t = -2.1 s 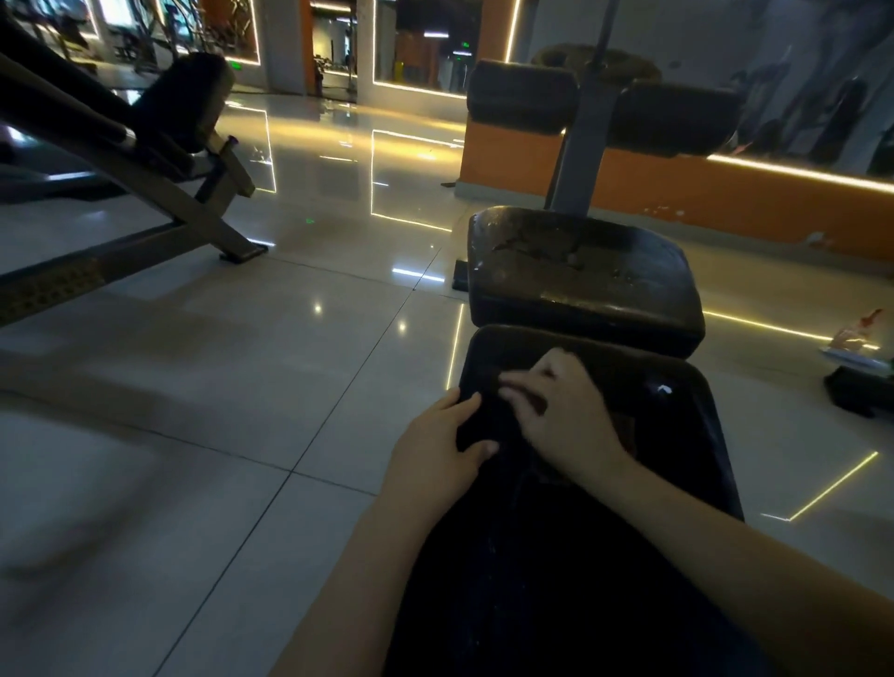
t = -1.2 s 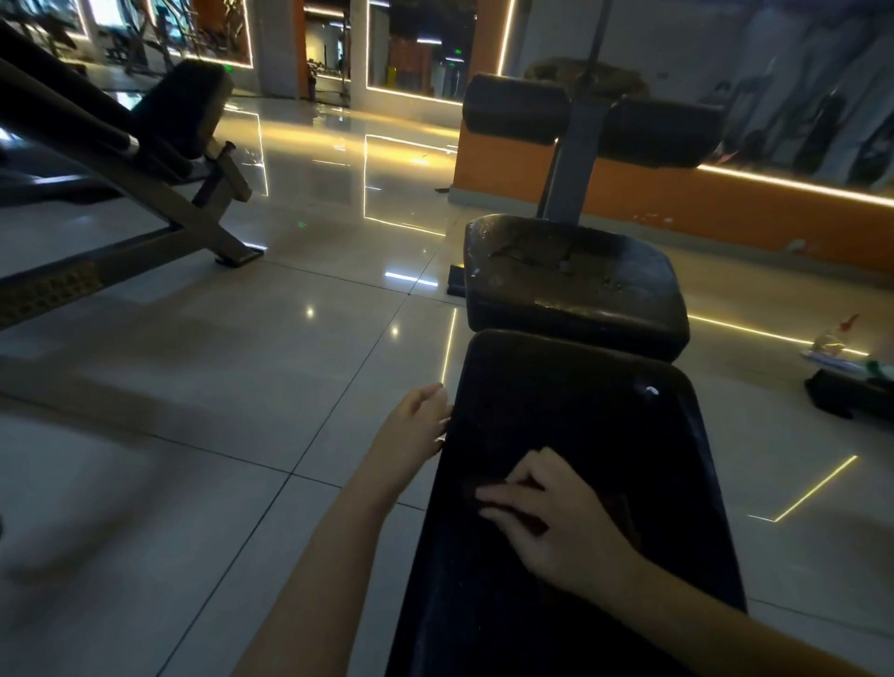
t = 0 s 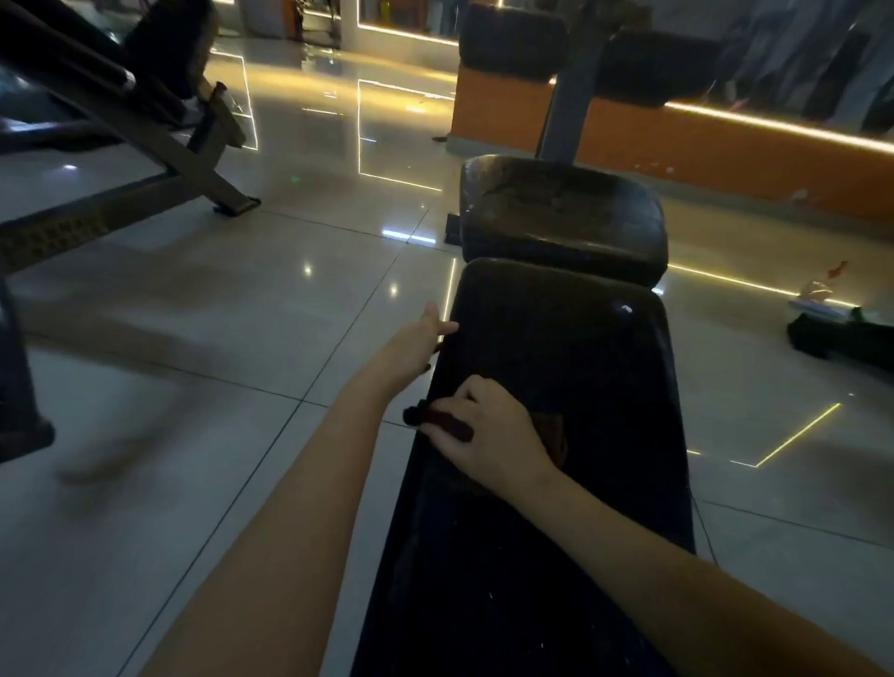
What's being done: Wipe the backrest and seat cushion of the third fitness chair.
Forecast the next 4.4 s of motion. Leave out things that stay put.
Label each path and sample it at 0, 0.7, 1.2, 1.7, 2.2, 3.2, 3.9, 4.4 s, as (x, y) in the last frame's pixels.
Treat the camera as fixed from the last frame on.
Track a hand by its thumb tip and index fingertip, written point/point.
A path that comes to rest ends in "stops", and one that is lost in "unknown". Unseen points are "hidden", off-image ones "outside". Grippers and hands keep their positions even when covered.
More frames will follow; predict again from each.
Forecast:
dark brown cleaning cloth: (475, 433) (507, 431) (556, 400) (520, 486) (581, 324) (641, 303) stops
left hand: (433, 301)/(459, 327) (452, 384)/(465, 346) (455, 374)/(474, 345) (458, 380)/(476, 344) (554, 363)/(543, 304) (556, 379)/(547, 304) stops
right hand: (420, 424)/(426, 407) (461, 417)/(468, 396) (525, 374)/(528, 355) (468, 490)/(467, 466) (560, 299)/(566, 294) (640, 283)/(643, 286) (632, 268)/(635, 279) (643, 291)/(633, 288)

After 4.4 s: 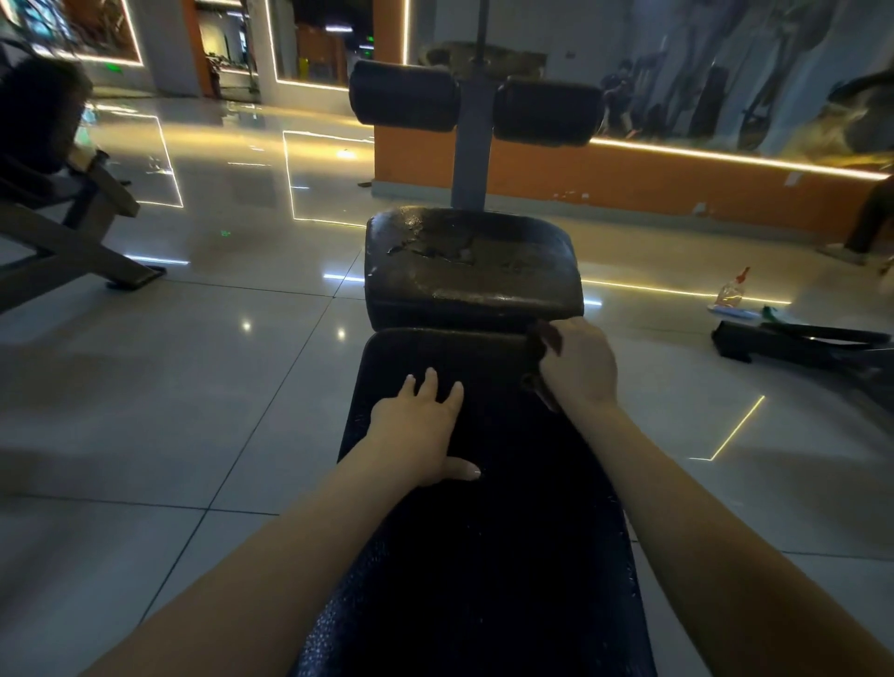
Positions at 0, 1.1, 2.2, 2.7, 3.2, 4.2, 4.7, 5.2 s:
dark brown cleaning cloth: (556, 357) (534, 368) (535, 420) (550, 350) (530, 460) (532, 359) (551, 365) (558, 365)
right hand: (559, 344)/(549, 341) (508, 350)/(495, 338) (507, 409)/(495, 387) (544, 336)/(532, 331) (500, 456)/(487, 421) (506, 350)/(515, 334) (524, 356)/(525, 344) (536, 358)/(543, 340)

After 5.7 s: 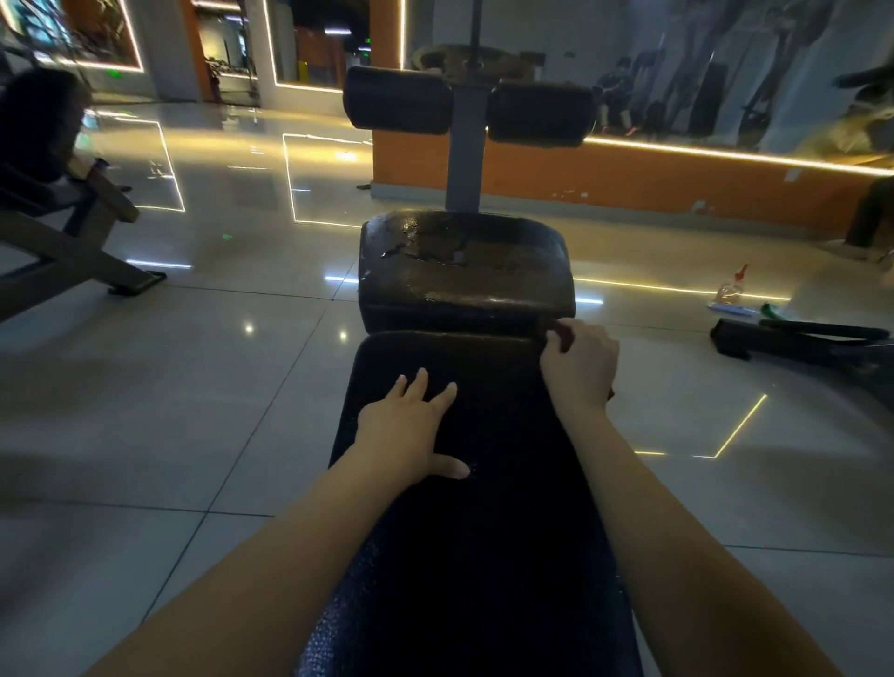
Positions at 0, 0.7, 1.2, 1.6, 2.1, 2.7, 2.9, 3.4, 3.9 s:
dark brown cleaning cloth: (567, 352) (563, 353) (552, 349) (527, 412) (544, 394) (544, 373) (533, 482) (543, 342) (556, 356)
left hand: (467, 471)/(457, 375) (465, 471)/(454, 376) (468, 472)/(459, 376) (465, 472)/(457, 377) (465, 468)/(454, 375) (450, 470)/(459, 385) stops
right hand: (557, 331)/(557, 325) (553, 334)/(552, 328) (531, 334)/(529, 321) (499, 420)/(496, 395) (518, 395)/(511, 380) (522, 370)/(516, 355) (513, 492)/(503, 474) (524, 341)/(523, 327) (537, 354)/(537, 343)

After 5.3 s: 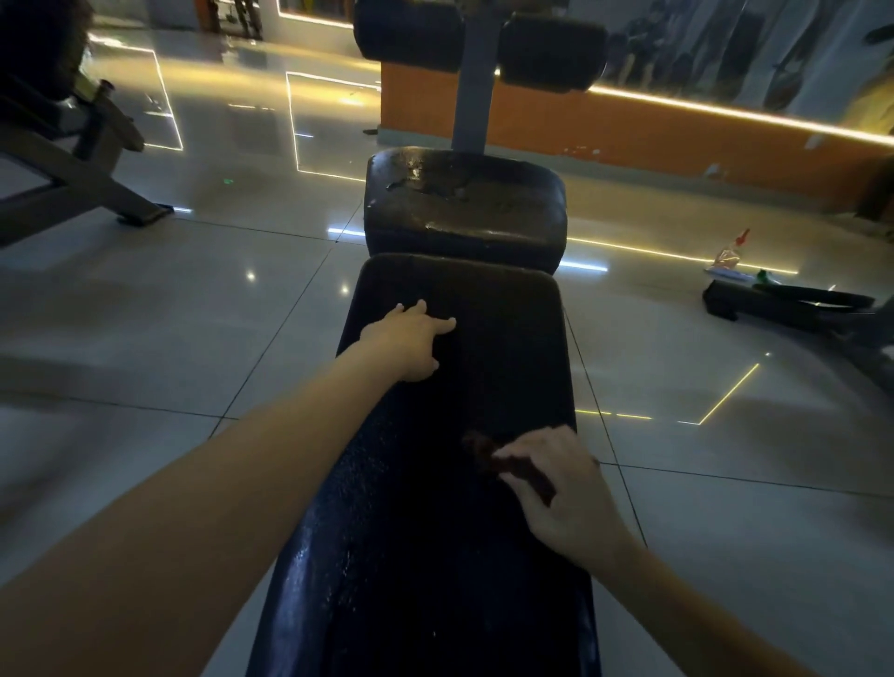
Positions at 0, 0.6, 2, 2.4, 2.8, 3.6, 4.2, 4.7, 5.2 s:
dark brown cleaning cloth: (525, 469) (524, 389) (467, 501) (447, 461) (431, 401) (401, 373) (382, 436) (344, 465) (351, 383)
left hand: (435, 362)/(454, 312) (427, 376)/(432, 331) (378, 382)/(419, 342) (369, 369)/(408, 331) (334, 362)/(365, 321) (343, 365)/(366, 342) (329, 374)/(361, 344) (329, 344)/(344, 337) (334, 327)/(346, 343)
right hand: (506, 472)/(499, 455) (509, 379)/(508, 367) (438, 505)/(430, 489) (423, 461)/(415, 444) (407, 402)/(408, 389) (375, 373)/(377, 359) (356, 442)/(353, 421) (310, 477)/(306, 457) (308, 388)/(306, 348)

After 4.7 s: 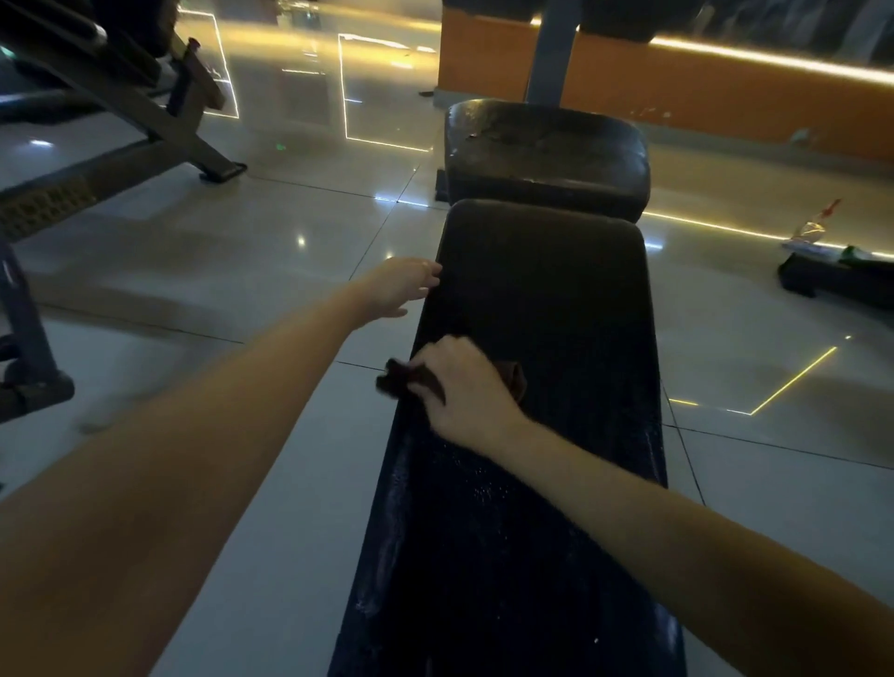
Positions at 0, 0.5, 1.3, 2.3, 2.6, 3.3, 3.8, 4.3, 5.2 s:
dark brown cleaning cloth: (441, 382) (442, 316) (560, 334) (641, 354) (635, 372) (680, 619) (653, 478) outside (648, 567)
left hand: (431, 274)/(439, 271) (438, 257)/(442, 276) (444, 334)/(471, 316) (583, 355)/(602, 321) (577, 358)/(614, 349) (609, 379)/(631, 339) (621, 411)/(633, 373) (606, 402)/(626, 374) (650, 455)/(667, 405)
right hand: (413, 389)/(409, 373) (405, 317)/(403, 282) (541, 335)/(542, 321) (623, 359)/(660, 315) (618, 377)/(627, 341) (657, 618)/(650, 586) (643, 480)/(642, 451) outside (646, 563)/(637, 527)

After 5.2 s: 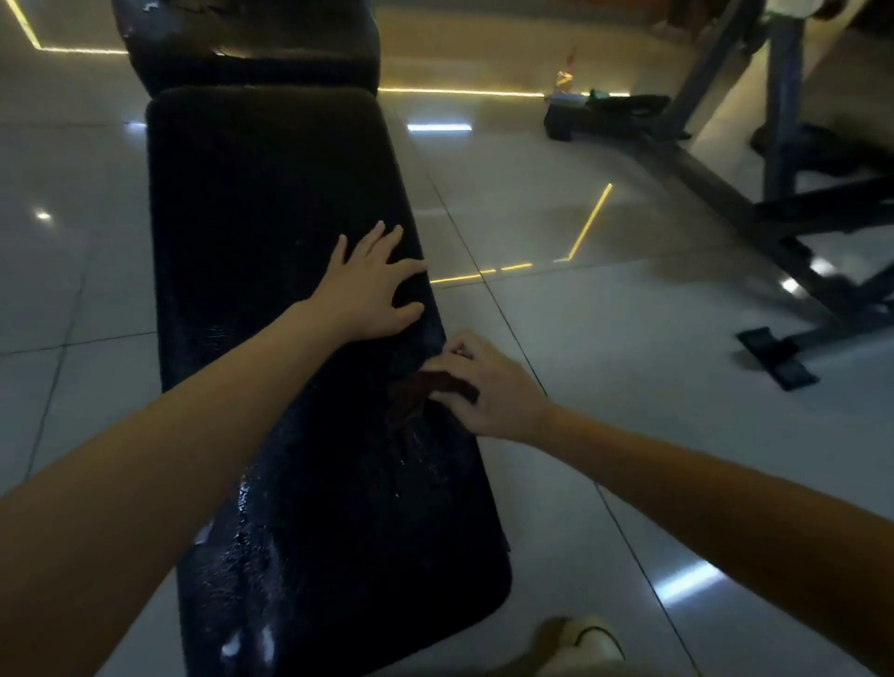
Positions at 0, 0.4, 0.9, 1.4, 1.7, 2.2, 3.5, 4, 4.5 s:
dark brown cleaning cloth: (436, 391) (427, 358) (428, 357) (449, 473) (429, 375) (460, 503) (411, 322) (470, 548) (415, 290)
left hand: (421, 305)/(428, 259) (426, 311)/(444, 299) (404, 351)/(429, 317) (364, 376)/(401, 333) (369, 372)/(408, 334) (377, 393)/(400, 353) (373, 410)/(370, 329) (378, 414)/(388, 335) (377, 411)/(386, 340)
right hand: (431, 388)/(424, 366) (423, 360)/(427, 336) (425, 365)/(428, 335) (451, 475)/(450, 451) (432, 383)/(433, 358) (467, 502)/(460, 476) (418, 325)/(415, 302) (476, 549)/(467, 525) (423, 298)/(426, 276)

